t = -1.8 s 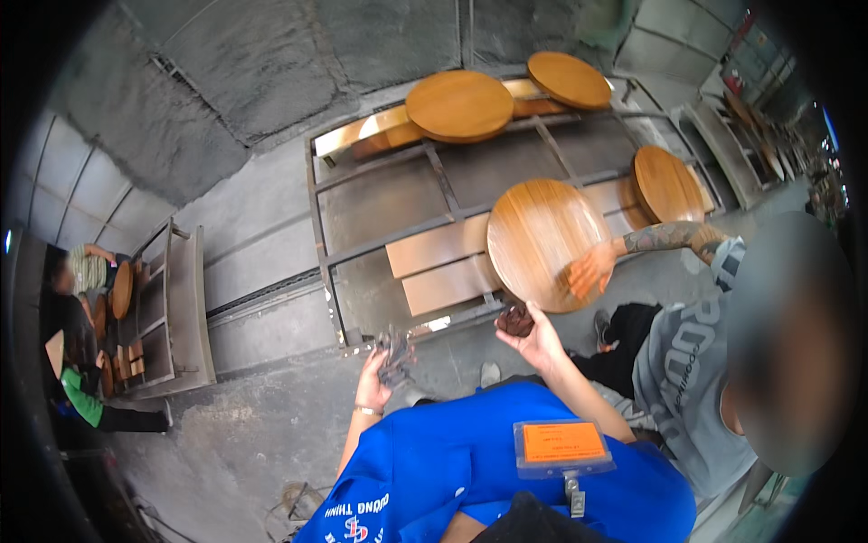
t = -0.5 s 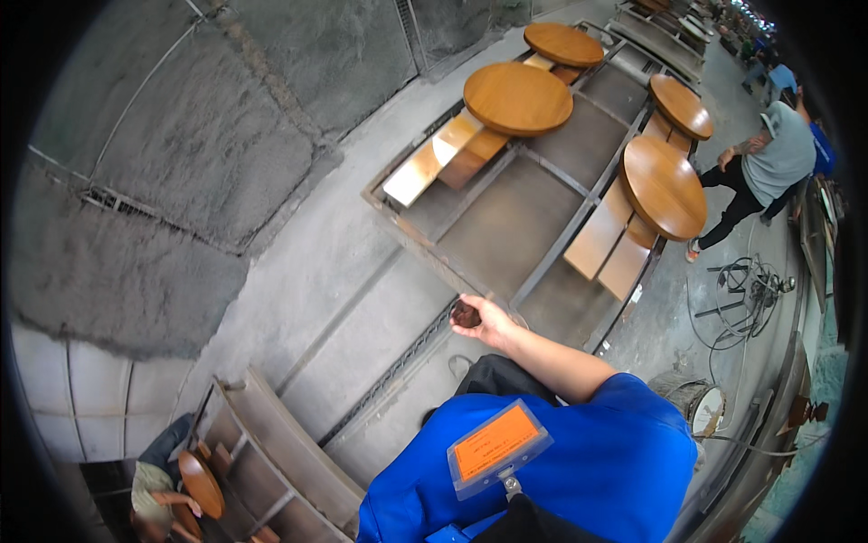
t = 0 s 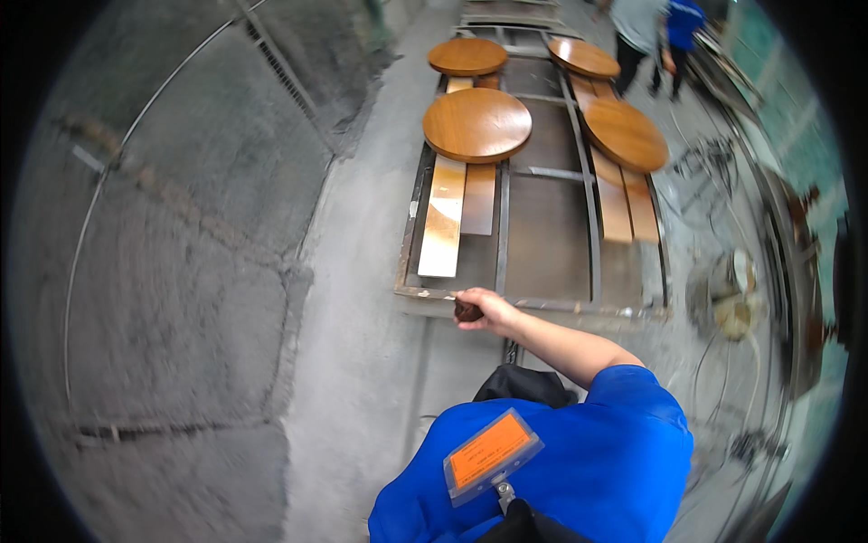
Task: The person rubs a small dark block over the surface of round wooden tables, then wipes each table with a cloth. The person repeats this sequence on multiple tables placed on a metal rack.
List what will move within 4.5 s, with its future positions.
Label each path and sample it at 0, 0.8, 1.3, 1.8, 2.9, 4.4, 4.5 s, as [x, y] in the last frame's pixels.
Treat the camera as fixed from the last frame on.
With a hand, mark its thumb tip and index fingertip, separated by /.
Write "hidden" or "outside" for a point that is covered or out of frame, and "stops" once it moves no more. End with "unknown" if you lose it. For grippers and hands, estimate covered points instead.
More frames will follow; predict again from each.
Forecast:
small dark brown block: [467, 311] [405, 268] [401, 212] [420, 166] [475, 214] [513, 112] [505, 109]
crumpled gray cloth: hidden hidden hidden [330, 142] [461, 99] [424, 108] [424, 108]
left hand: [412, 475]/[414, 479] [284, 348]/[286, 347] [293, 274]/[293, 277] [339, 134]/[340, 135] [475, 96]/[486, 111] [437, 104]/[457, 116] [437, 104]/[457, 115]
right hand: [458, 294]/[458, 300] [408, 252]/[404, 257] [409, 201]/[408, 205] [426, 157]/[433, 162] [474, 223]/[484, 216] [502, 113]/[511, 109] [497, 111]/[506, 106]

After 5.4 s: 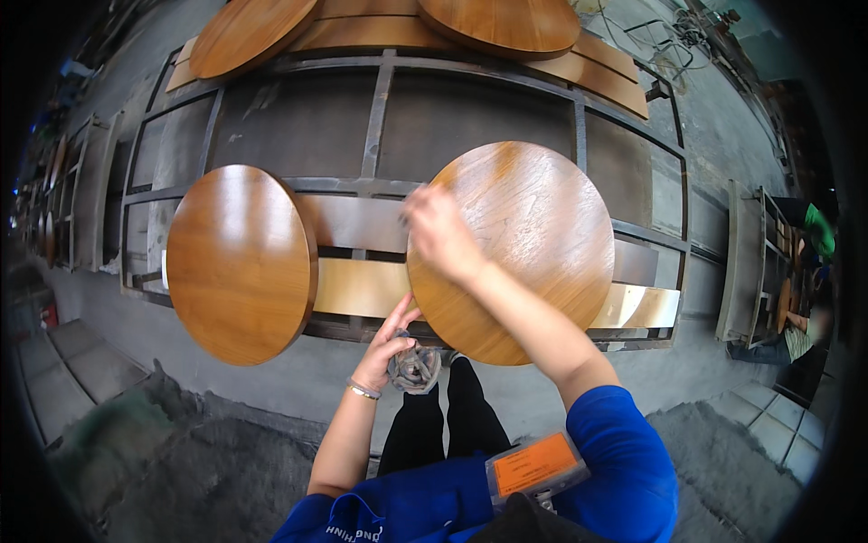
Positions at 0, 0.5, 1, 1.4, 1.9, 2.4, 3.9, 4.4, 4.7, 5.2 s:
small dark brown block: [408, 217] [448, 198] [479, 200] [498, 201] [472, 203] [483, 195] [502, 248] [498, 272] [576, 220] [571, 250]
crumpled gray cloth: [415, 368] [396, 366] [376, 362] [368, 358] [379, 367] [372, 372] [413, 380] [420, 379] stops
left hand: [411, 343]/[408, 293] [392, 343]/[391, 295] [371, 342]/[371, 295] [363, 340]/[362, 294] [370, 345]/[369, 301] [363, 352]/[361, 309] [414, 358]/[408, 313] [421, 357]/[413, 313] stops
right hand: [424, 210]/[415, 194] [472, 190]/[470, 175] [487, 200]/[490, 185] [508, 201]/[509, 185] [466, 215]/[463, 198] [468, 213]/[466, 199] [505, 258]/[498, 242] [515, 269]/[506, 256] [561, 236]/[566, 220] [559, 269]/[562, 253]

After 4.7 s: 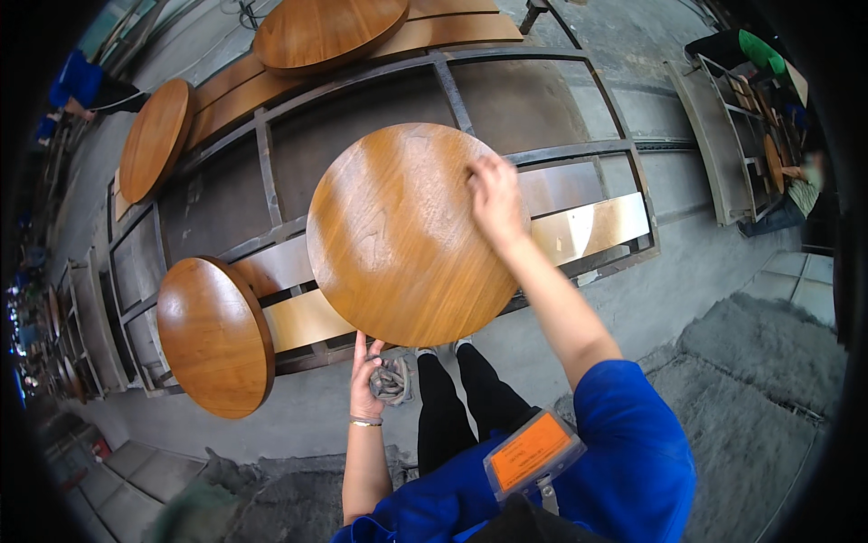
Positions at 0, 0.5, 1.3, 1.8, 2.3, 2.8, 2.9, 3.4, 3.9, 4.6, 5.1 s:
small dark brown block: [475, 174] [480, 205] [492, 171] [495, 239] [486, 285] [461, 320] [495, 266] [463, 281] [398, 328] [371, 307] [367, 287]
left hand: [378, 362]/[363, 326] [379, 364]/[364, 328] [373, 363]/[356, 329] [378, 364]/[361, 329] [380, 364]/[369, 325] [384, 365]/[372, 323] [384, 364]/[373, 322] [385, 367]/[378, 321] [388, 365]/[383, 321] [375, 362]/[371, 317] [377, 364]/[374, 319]
right hand: [468, 195]/[464, 179] [476, 228]/[471, 212] [488, 200]/[484, 184] [495, 255]/[492, 240] [499, 277]/[493, 263] [478, 311]/[466, 299] [490, 293]/[482, 278] [463, 298]/[451, 285] [419, 322]/[402, 312] [390, 309]/[374, 299] [381, 289]/[365, 276]

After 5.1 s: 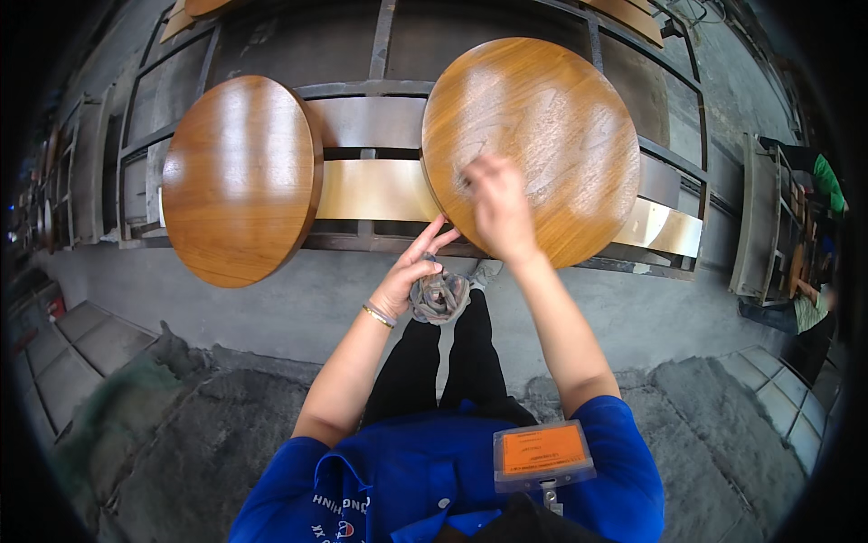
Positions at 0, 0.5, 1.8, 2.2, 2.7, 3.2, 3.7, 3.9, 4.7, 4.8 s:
small dark brown block: [469, 178] [539, 107] [641, 286] [637, 299] [616, 320] [574, 361] [585, 344] [587, 342] stops
crumpled gray cloth: [439, 296] [433, 296] [592, 197] [628, 159] [544, 263] [559, 248] [622, 190] [631, 134] [604, 124] [605, 120]
left hand: [436, 268]/[442, 219] [432, 270]/[434, 218] [575, 212]/[602, 191] [608, 163]/[633, 162] [521, 267]/[546, 270] [526, 243]/[556, 253] [603, 181]/[624, 180] [615, 126]/[632, 127] [586, 114]/[609, 114] [583, 109]/[609, 113]
right hand: [482, 186]/[474, 166] [533, 119]/[532, 101] [650, 283]/[650, 272] [645, 297]/[646, 287] [624, 318]/[626, 309] [583, 358]/[586, 351] [592, 341]/[594, 335] [595, 338]/[597, 331] stops

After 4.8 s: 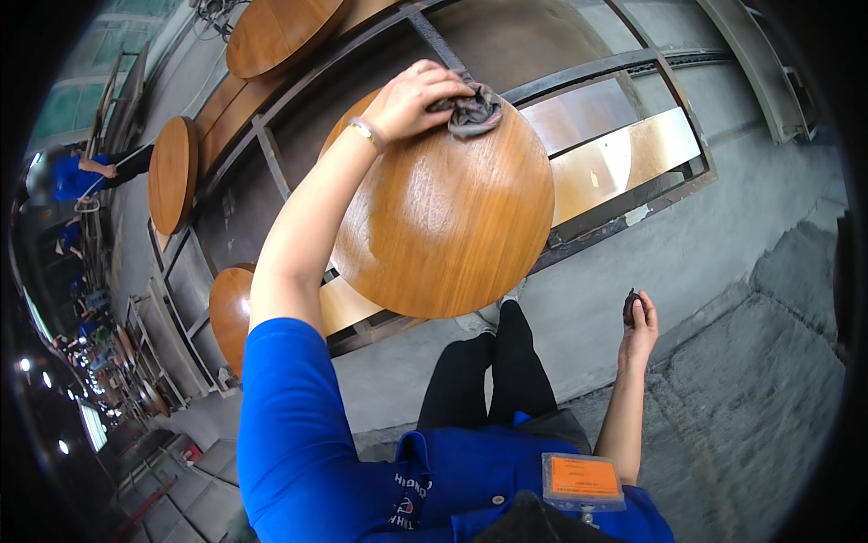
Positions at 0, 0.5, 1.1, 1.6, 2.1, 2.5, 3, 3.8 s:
small dark brown block: [631, 308] [610, 307] [593, 356] [600, 353] [605, 357] [610, 357] [606, 372] [596, 394]
crumpled gray cloth: [471, 110] [382, 256] [388, 156] [356, 191] [377, 197] [383, 220] [406, 336] [496, 292]
left hand: [444, 119]/[466, 101] [361, 263]/[380, 247] [360, 182]/[376, 163] [338, 195]/[353, 178] [353, 223]/[369, 209] [354, 245]/[368, 232] [382, 344]/[399, 344] [466, 300]/[490, 303]
right hand: [636, 301]/[640, 291] [616, 303]/[620, 292] [601, 350]/[607, 342] [608, 347]/[613, 339] [612, 351]/[618, 342] [618, 352]/[624, 342] [614, 368]/[621, 359] [603, 391]/[611, 385]

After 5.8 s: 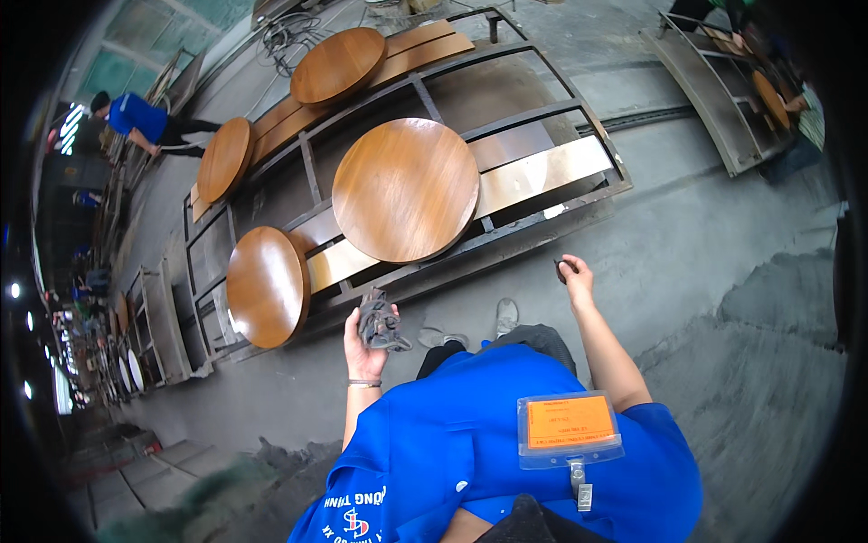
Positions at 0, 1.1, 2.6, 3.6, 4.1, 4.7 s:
small dark brown block: [562, 270] [391, 327] [300, 364] [281, 230] [288, 223] [272, 226]
crumpled gray cloth: [380, 322] [293, 476] [247, 391] [252, 350] [256, 343] [256, 343]
left hand: [359, 310]/[374, 294] [271, 476]/[278, 467] [245, 380]/[247, 373] [249, 332]/[254, 322] [257, 324]/[261, 312] [258, 326]/[261, 314]
right hand: [559, 264]/[561, 256] [381, 321]/[381, 318] [302, 357]/[299, 353] [280, 234]/[280, 223] [284, 227]/[285, 219] [272, 232]/[270, 224]

